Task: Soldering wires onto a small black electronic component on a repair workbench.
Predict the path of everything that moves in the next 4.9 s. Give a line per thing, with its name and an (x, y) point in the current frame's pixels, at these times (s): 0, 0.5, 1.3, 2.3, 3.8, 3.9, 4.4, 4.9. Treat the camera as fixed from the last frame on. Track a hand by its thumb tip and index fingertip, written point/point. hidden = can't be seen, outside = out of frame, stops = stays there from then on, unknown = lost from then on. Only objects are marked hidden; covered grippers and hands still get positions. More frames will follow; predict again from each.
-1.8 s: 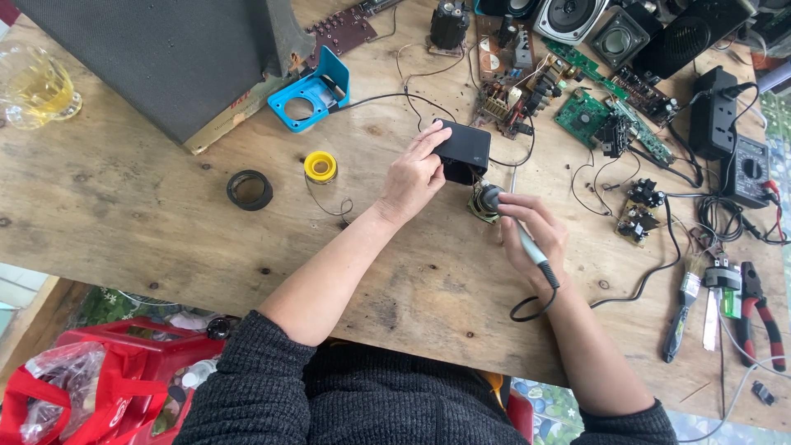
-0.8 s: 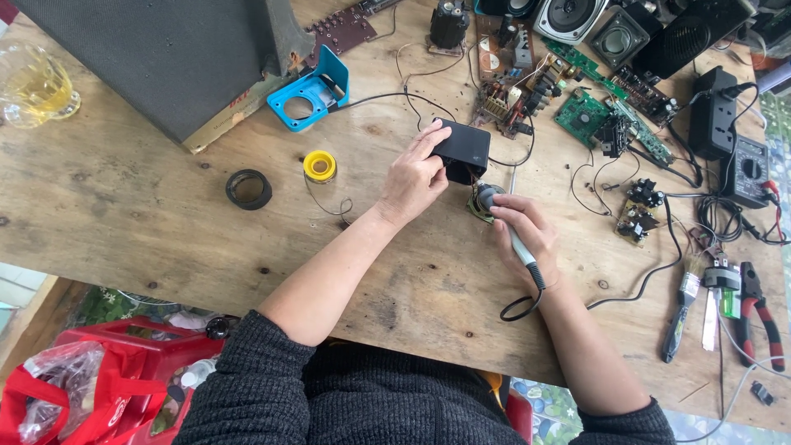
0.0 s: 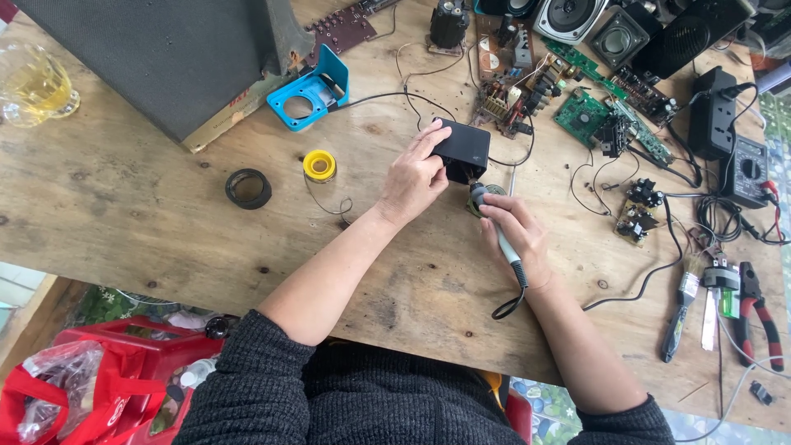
left hand: (440, 168)/(437, 171) (440, 168)/(436, 172) (439, 168)/(434, 173) (439, 169)/(433, 174) (441, 164)/(441, 165) (440, 162)/(440, 163) (440, 161)/(445, 161) (444, 160)/(450, 155)

